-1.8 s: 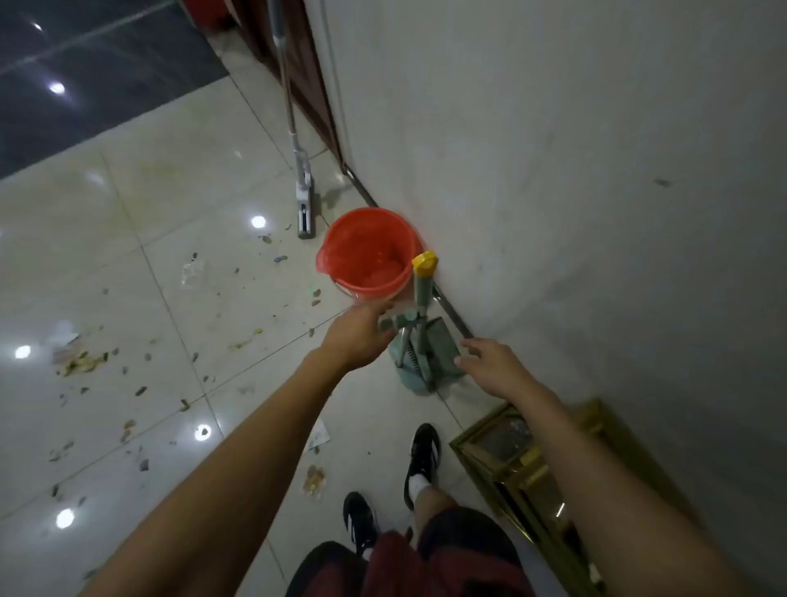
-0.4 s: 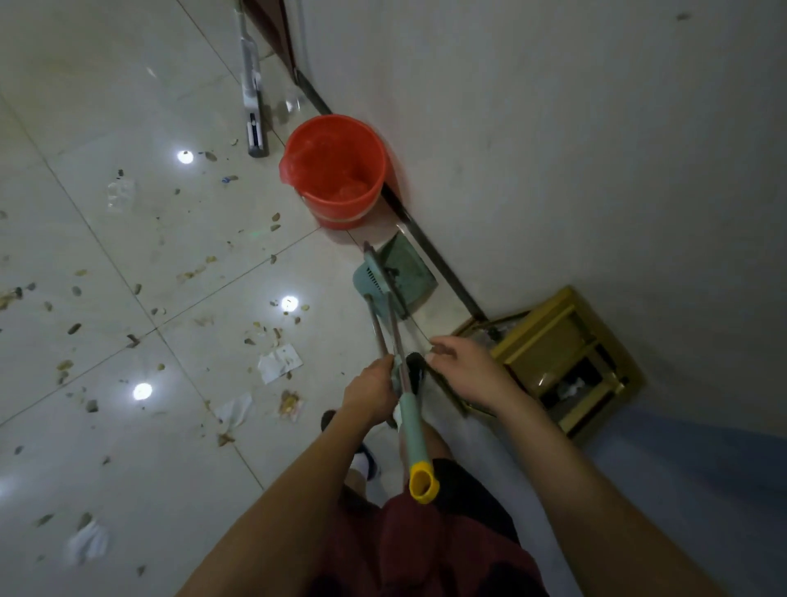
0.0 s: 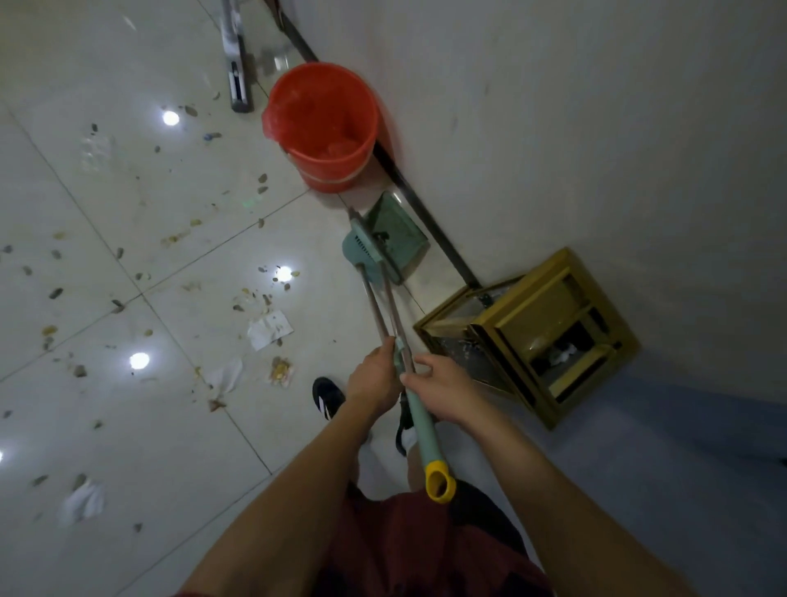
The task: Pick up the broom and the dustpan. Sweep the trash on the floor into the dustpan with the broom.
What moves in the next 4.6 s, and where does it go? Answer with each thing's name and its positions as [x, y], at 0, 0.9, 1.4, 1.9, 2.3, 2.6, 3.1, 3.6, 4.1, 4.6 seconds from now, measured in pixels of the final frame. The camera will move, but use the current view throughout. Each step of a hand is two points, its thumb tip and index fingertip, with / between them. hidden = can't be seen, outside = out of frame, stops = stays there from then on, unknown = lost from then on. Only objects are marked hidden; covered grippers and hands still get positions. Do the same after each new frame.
green broom with yellow-tipped handle: [398, 332] [434, 329] [439, 301] [429, 316] [368, 324] [307, 330] [250, 356] [194, 428] [337, 466] [350, 480]
green long-handled dustpan: [385, 246] [388, 264] [385, 306] [349, 347] [254, 404] [173, 432] [74, 467] [70, 533] outside [162, 586]
flat white paper scrap: [268, 329] [268, 329] [268, 329] [268, 329] [268, 329] [268, 329] [268, 329] [234, 337] hidden hidden
left hand: [400, 372]/[390, 334] [437, 367]/[423, 340] [380, 353]/[375, 338] [334, 412]/[330, 392] [246, 476]/[239, 453] [172, 497]/[167, 474] [74, 531]/[78, 502] [62, 587]/[73, 556] outside outside/[133, 587]
right hand: [404, 373]/[410, 358] [451, 383]/[443, 370] [469, 353]/[461, 341] [451, 360]/[453, 360] [397, 362]/[396, 359] [335, 371]/[329, 368] [262, 417]/[275, 398] [245, 458]/[235, 465] [369, 510]/[357, 513] [363, 536]/[360, 528]

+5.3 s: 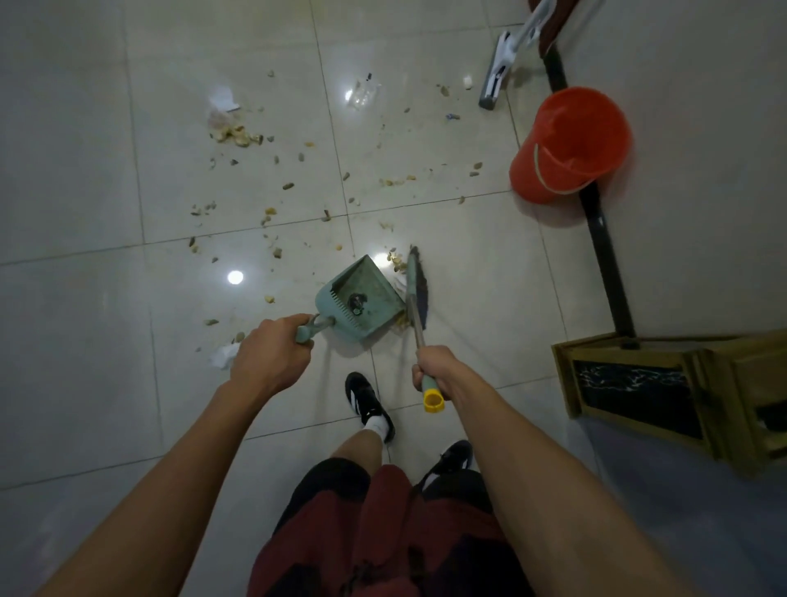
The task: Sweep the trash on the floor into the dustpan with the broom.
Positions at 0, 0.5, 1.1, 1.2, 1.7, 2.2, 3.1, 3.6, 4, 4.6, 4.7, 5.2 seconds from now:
green broom with yellow-tipped handle: [419, 326] [410, 319] [532, 380] [525, 373] [407, 290] [366, 241] [382, 334] [467, 389] [454, 341] [419, 234] [415, 210] [395, 159]
green long-handled dustpan: [359, 302] [327, 312] [424, 374] [420, 368] [325, 303] [275, 278] [384, 421] [508, 491] [500, 438] [450, 316] [438, 295] [404, 237]
left hand: [308, 337]/[315, 321] [285, 351]/[292, 339] [370, 414]/[375, 399] [365, 409]/[370, 396] [285, 357]/[288, 344] [253, 339]/[253, 326] [427, 477]/[404, 462] [553, 530]/[532, 522] [559, 476]/[542, 470] [494, 350]/[475, 350] [478, 331]/[461, 331] [443, 287]/[424, 282]
right hand: [427, 363]/[415, 361] [429, 357]/[421, 356] [545, 424]/[531, 422] [539, 414]/[526, 413] [426, 319]/[418, 320] [385, 269]/[380, 271] [422, 325]/[422, 327] [490, 359]/[496, 360] [482, 302]/[482, 300] [445, 189]/[439, 196] [442, 167]/[437, 174] [435, 126]/[428, 132]

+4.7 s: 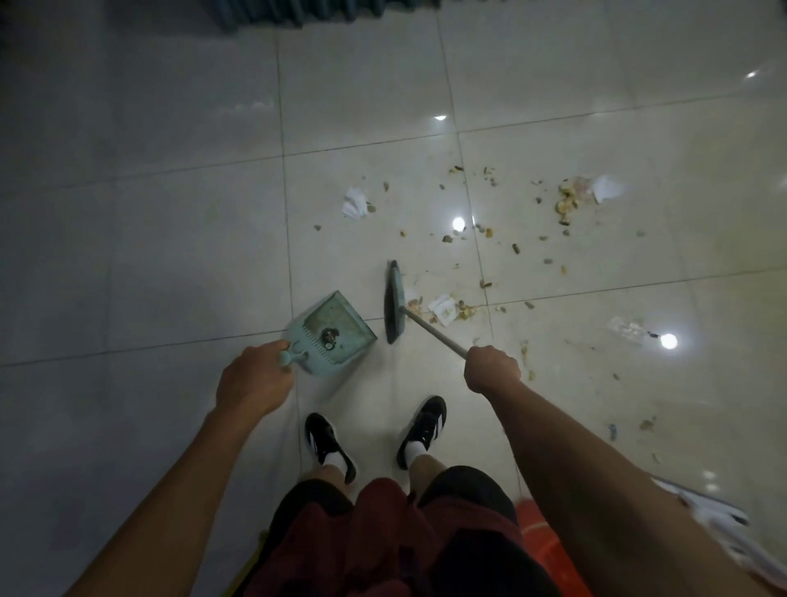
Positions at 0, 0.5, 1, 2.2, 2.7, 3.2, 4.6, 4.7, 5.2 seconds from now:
green broom with yellow-tipped handle: [434, 332] [483, 310] [372, 241] [348, 184] [442, 217] [507, 242] [286, 93] [295, 97] [386, 140]
green long-handled dustpan: [330, 336] [383, 303] [272, 245] [257, 191] [351, 175] [416, 177] [201, 61] [208, 60] [289, 85]
crumpled white tissue: [354, 203] [354, 203] [354, 203] [362, 200] hidden hidden [496, 254] stops
left hand: [283, 366]/[292, 355] [324, 331]/[336, 317] [228, 280]/[242, 267] [205, 211]/[218, 210] [307, 181]/[313, 183] [377, 168]/[380, 169] [163, 67]/[171, 70] [170, 67]/[177, 70] [252, 84]/[259, 88]
right hand: [478, 362]/[476, 360] [519, 353]/[517, 349] [405, 278]/[410, 276] [375, 209]/[378, 210] [464, 258]/[467, 259] [518, 287]/[520, 289] [306, 122]/[313, 129] [313, 126]/[320, 130] [399, 176]/[404, 180]

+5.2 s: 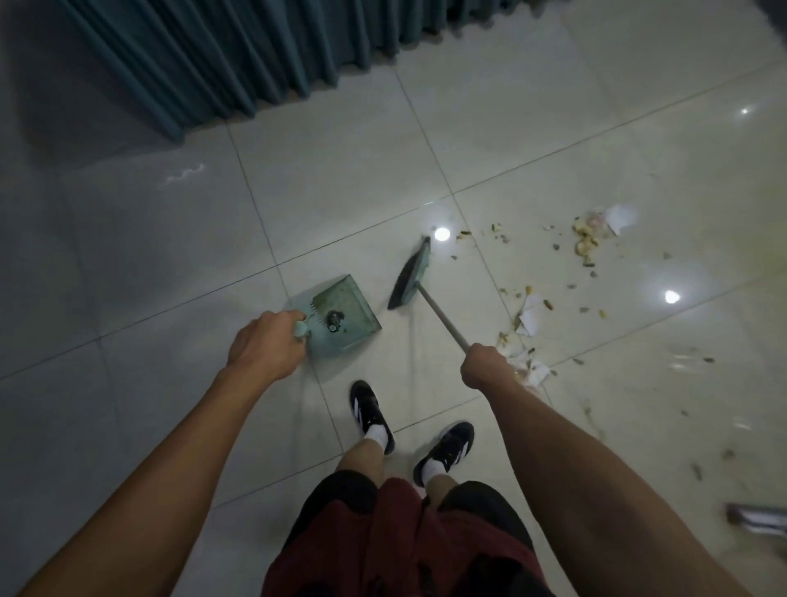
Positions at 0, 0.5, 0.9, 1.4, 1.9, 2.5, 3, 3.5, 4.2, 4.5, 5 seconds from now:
green broom with yellow-tipped handle: [443, 316] [588, 384] [581, 345] [473, 217] [449, 193] [535, 288] [578, 372] [569, 269] [584, 125] [634, 96] [685, 104]
green long-handled dustpan: [337, 319] [493, 349] [514, 339] [403, 204] [373, 161] [461, 224] [530, 305] [518, 216] [538, 49] [604, 20] [679, 9]
left hand: [297, 337]/[304, 334] [442, 345]/[450, 345] [459, 323]/[468, 325] [363, 205]/[372, 206] [336, 157]/[343, 162] [418, 211]/[425, 213] [489, 267]/[496, 275] [475, 182]/[478, 189] [498, 24]/[498, 31] outside outside
right hand: [476, 365]/[476, 359] [612, 445]/[605, 437] [593, 412]/[593, 404] [493, 268]/[493, 268] [467, 237]/[467, 236] [538, 349]/[535, 343] [563, 435]/[562, 430] [561, 330]/[561, 327] [583, 171]/[582, 178] [636, 141]/[633, 148] [676, 144]/[671, 149]

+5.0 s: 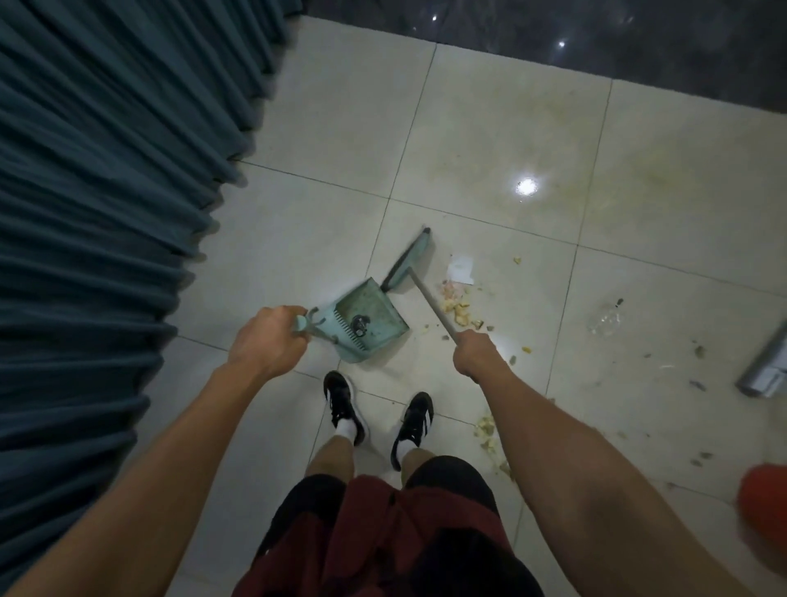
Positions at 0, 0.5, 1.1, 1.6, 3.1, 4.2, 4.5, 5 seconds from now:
green broom with yellow-tipped handle: [434, 304] [462, 339] [484, 460] [458, 462] [491, 549] [443, 311] [424, 245] [438, 187]
green long-handled dustpan: [362, 322] [371, 293] [392, 381] [374, 441] [397, 491] [338, 287] [333, 227] [373, 158]
white tissue piece: [460, 268] [474, 282] [499, 436] [518, 448] [538, 483] [530, 377] stops
left hand: [301, 335]/[305, 338] [323, 287]/[327, 292] [344, 357]/[354, 360] [314, 420]/[324, 417] [355, 464]/[369, 462] [294, 272]/[304, 275] [283, 212]/[290, 218] [325, 133]/[330, 137]
right hand: [465, 354]/[462, 345] [472, 398]/[475, 396] [480, 532]/[485, 523] [448, 534]/[451, 524] outside [447, 376]/[453, 371] [435, 302]/[442, 301] [451, 233]/[454, 232]

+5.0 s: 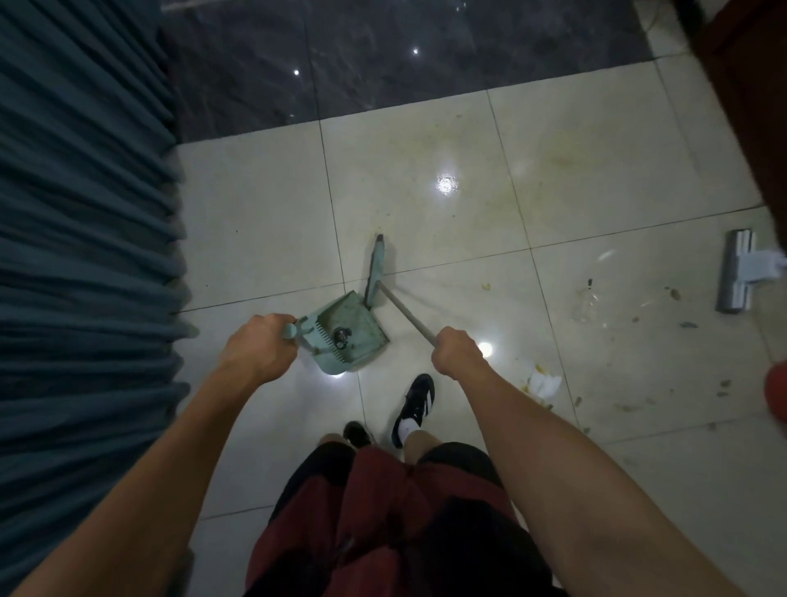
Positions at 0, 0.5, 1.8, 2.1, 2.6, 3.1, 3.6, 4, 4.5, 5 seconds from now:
green broom with yellow-tipped handle: [409, 314] [439, 317] [669, 475] [684, 448] [687, 310] [661, 248] [670, 340] [689, 432] [736, 403] [766, 280]
green long-handled dustpan: [343, 335] [359, 308] [630, 394] [651, 382] [649, 247] [638, 170] [674, 238] [704, 324] [742, 306] [776, 179]
clear plastic wrapper: [588, 303] [588, 303] [588, 303] [588, 303] [588, 303] [588, 303] [704, 312] [736, 424] [751, 420] hidden
left hand: [286, 336]/[294, 340] [309, 302]/[314, 304] [598, 348]/[603, 351] [623, 332]/[625, 336] [616, 210]/[617, 215] [618, 145]/[619, 148] [656, 201]/[654, 207] [693, 278]/[692, 289] [730, 256]/[728, 266] [758, 136]/[758, 142]
right hand: [444, 355]/[444, 348] [467, 365]/[468, 360] [667, 542]/[666, 532] [676, 507]/[675, 507] [680, 368]/[678, 370] [658, 293]/[649, 296] [654, 388]/[649, 389] [666, 478]/[660, 474] [703, 447]/[704, 446] [748, 325]/[739, 328]

